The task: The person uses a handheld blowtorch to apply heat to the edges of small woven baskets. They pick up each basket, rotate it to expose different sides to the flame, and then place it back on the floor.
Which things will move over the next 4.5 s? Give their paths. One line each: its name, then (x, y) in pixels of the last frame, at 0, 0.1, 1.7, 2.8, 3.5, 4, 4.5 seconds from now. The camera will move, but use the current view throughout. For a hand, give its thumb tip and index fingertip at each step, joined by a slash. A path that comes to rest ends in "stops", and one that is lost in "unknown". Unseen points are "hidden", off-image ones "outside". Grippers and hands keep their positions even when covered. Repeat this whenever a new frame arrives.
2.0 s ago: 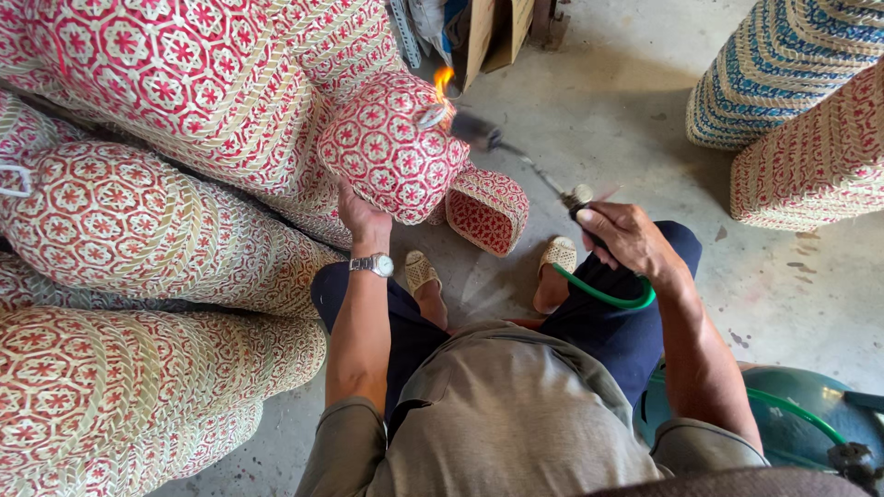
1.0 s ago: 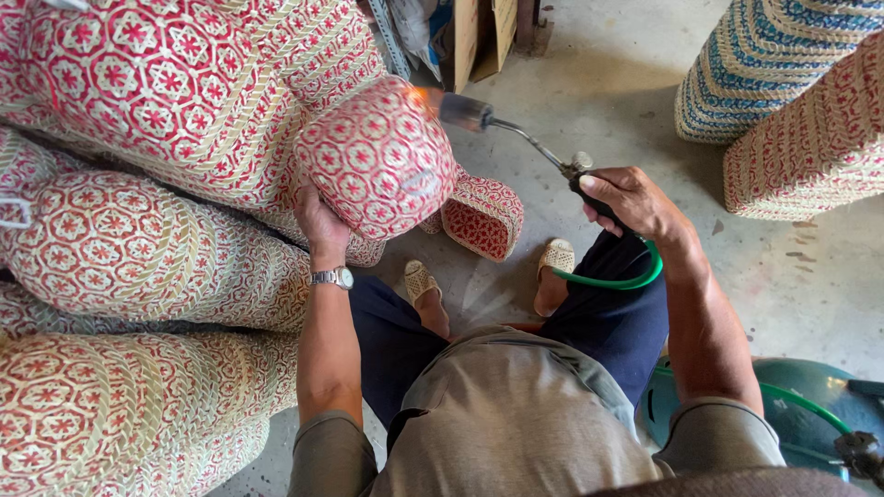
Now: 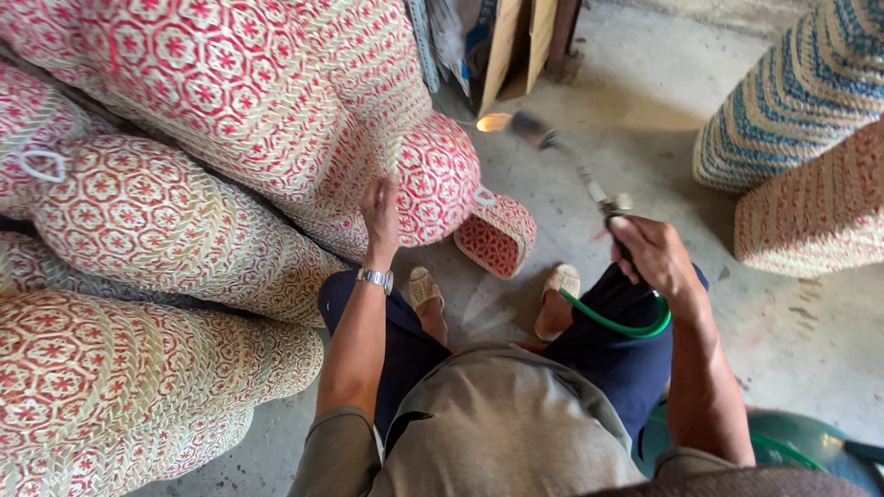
gas blowtorch with green hose: (587, 181) (616, 160) (592, 144) (609, 138) (606, 132) (613, 116) (605, 118)
red patterned woven basket with loop: (425, 179) (430, 177) outside hidden hidden hidden hidden
left hand: (392, 177)/(395, 194) (396, 176)/(400, 192) outside unknown
right hand: (618, 222)/(603, 241) (635, 207)/(621, 226) (603, 181)/(590, 203) (614, 178)/(600, 192) (610, 172)/(597, 189) (611, 160)/(606, 179) (593, 170)/(597, 189)

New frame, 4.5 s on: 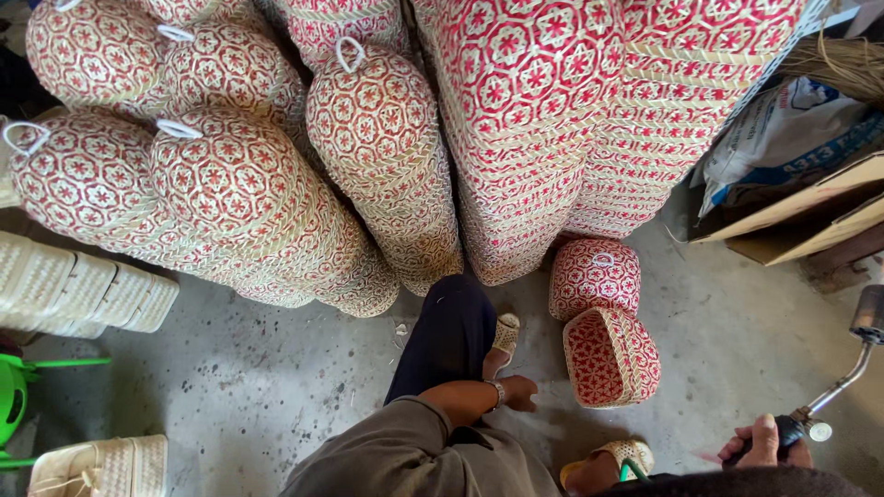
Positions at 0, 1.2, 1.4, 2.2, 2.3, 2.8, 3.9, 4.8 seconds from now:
gas blowtorch with green hose: (836, 391) (875, 404) (878, 408) (808, 373) (789, 368) (762, 375) (767, 369) (770, 388)
red patterned woven basket with loop: (599, 359) (599, 359) (599, 359) (637, 360) (649, 362) (652, 375) (631, 375) (607, 377)
red patterned woven basket: (628, 355) (628, 355) (628, 355) (677, 367) (705, 372) (705, 387) (688, 412) (623, 435)
left hand: (542, 409)/(540, 392) (557, 376)/(550, 371) (581, 359)/(576, 362) (638, 351)/(640, 354) (650, 358)/(653, 358) (667, 365)/(659, 373) (655, 397)/(663, 396) (617, 393)/(618, 392)
right hand: (768, 420)/(754, 437) (801, 418)/(798, 431) (805, 420)/(799, 436) (731, 398)/(756, 421) (707, 392)/(749, 417) (669, 383)/(727, 417) (695, 385)/(732, 413) (689, 390)/(721, 428)

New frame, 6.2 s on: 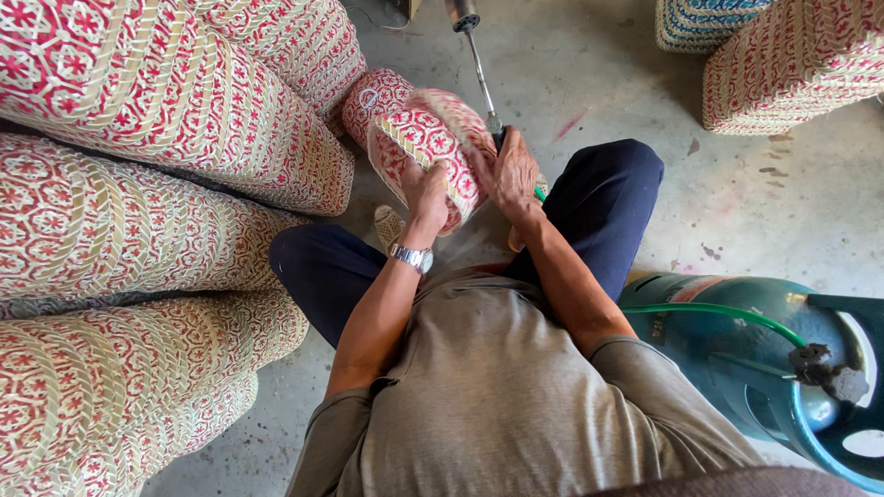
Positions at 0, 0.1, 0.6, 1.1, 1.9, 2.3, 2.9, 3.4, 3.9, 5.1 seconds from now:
gas blowtorch with green hose: (485, 91) (508, 82) (509, 92) (505, 100) (511, 101) (507, 99) (496, 109) (484, 124) (493, 121) (484, 88)
red patterned woven basket with loop: (420, 163) (426, 162) (369, 130) (304, 94) (259, 49) (248, 42) (261, 24) (262, 16) (276, 28) (358, 88)
red patterned woven basket: (459, 141) (473, 154) (475, 204) stops
left hand: (443, 162)/(439, 154) (438, 167)/(433, 155) (323, 132)/(332, 153) (202, 99)/(218, 137) (169, 119)/(195, 71) (184, 119)/(212, 71) (209, 102)/(246, 61) (208, 100)/(240, 77) (198, 90)/(222, 79) (311, 107)/(328, 128)
right hand: (471, 150)/(508, 139) (488, 142)/(522, 135) (526, 138)/(534, 159) (546, 138)/(564, 153) (546, 142)/(567, 165) (541, 145)/(560, 164) (525, 162)/(543, 164) (522, 161)/(536, 163) (537, 153)/(557, 171) (522, 134)/(545, 139)

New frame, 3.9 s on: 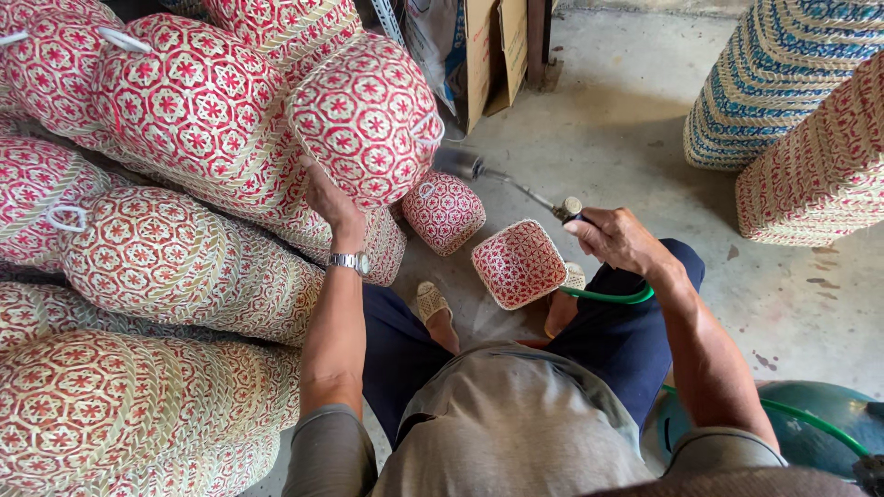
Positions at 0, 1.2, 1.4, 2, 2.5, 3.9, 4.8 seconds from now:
gas blowtorch with green hose: (533, 195) (527, 168) (521, 175) (532, 204) (551, 180) (498, 164) (571, 134)
red patterned woven basket with loop: (366, 121) (420, 168) (423, 171) (385, 154) (387, 156) (450, 168) (509, 243)
left hand: (303, 162)/(318, 156) (381, 180)/(392, 198) (377, 181)/(389, 176) (348, 173)/(362, 158) (339, 177)/(349, 166) (463, 237)/(468, 222) (439, 216)/(429, 204)
right hand: (571, 221)/(589, 239) (558, 204)/(578, 209) (553, 212)/(572, 214) (569, 232)/(590, 238) (585, 212)/(600, 235) (533, 191)/(553, 192) (564, 191)/(587, 195)

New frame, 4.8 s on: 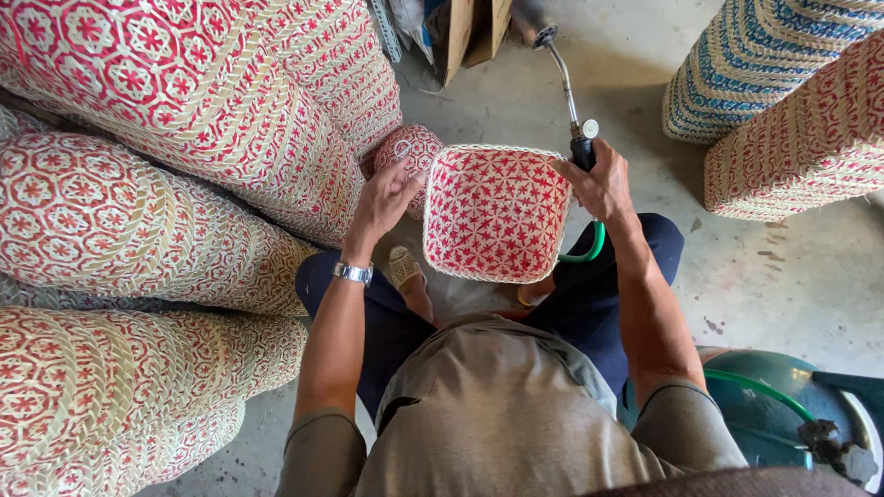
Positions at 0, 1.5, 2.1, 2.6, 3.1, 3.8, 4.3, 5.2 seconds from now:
gas blowtorch with green hose: (569, 99) (475, 159) (480, 179) (485, 151) (509, 203) (545, 170) (508, 159) (516, 186)
red patterned woven basket with loop: (496, 214) (434, 151) (394, 125) (407, 124) (386, 119) (408, 117) (439, 146) (427, 155)
left hand: (423, 182)/(412, 168) (404, 200)/(395, 187) (381, 192)/(364, 182) (397, 196)/(374, 182) (390, 188)/(367, 176) (385, 178)/(374, 172) (391, 177)/(394, 173) (378, 173)/(377, 176)
right hand: (557, 162)/(580, 167) (506, 193)/(518, 194) (506, 214)/(520, 214) (504, 198)/(520, 204) (539, 236)/(553, 238) (561, 212)/(569, 226) (540, 195)/(550, 206) (541, 214)/(560, 220)

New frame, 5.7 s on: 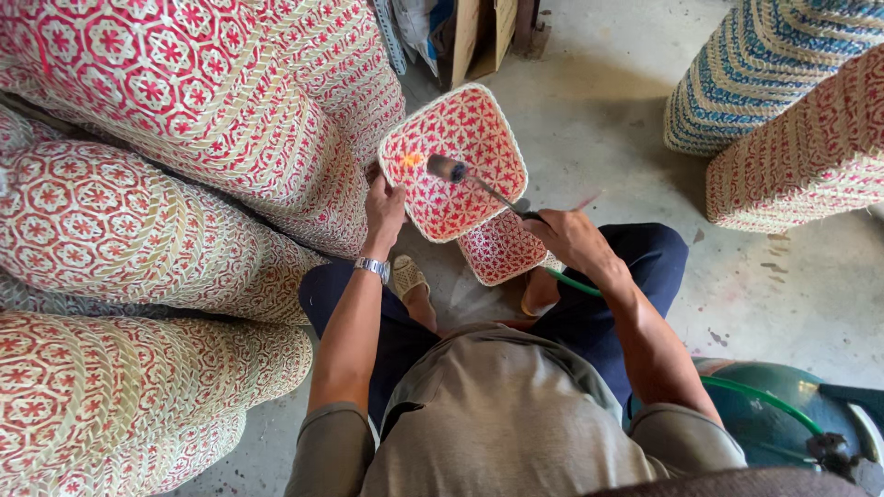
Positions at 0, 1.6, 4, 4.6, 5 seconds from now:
gas blowtorch with green hose: (496, 195) (578, 149) (569, 139) (580, 125) (579, 119)
right hand: (529, 223)/(535, 222) (575, 191)/(570, 213) (567, 181)/(564, 202) (569, 173)/(573, 187) (567, 167)/(572, 182)

